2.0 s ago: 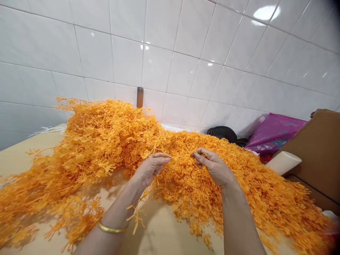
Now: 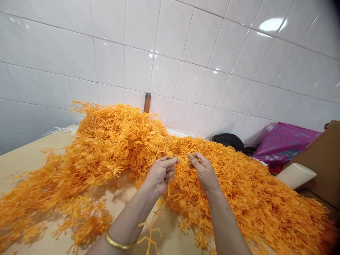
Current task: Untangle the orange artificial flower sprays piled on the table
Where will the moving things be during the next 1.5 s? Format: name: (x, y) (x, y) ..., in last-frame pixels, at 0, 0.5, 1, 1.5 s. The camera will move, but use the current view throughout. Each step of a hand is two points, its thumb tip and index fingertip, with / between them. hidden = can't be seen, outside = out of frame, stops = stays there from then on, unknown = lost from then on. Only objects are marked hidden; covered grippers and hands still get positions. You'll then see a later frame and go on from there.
orange branched flower stem: (167, 193) (127, 191) (162, 192) (164, 193)
left hand: (180, 159)/(173, 162) (148, 134)/(145, 138) (172, 154)/(172, 158) (178, 160)/(172, 163)
right hand: (190, 155)/(190, 163) (206, 158)/(206, 162) (184, 169)/(182, 168) (183, 161)/(184, 170)

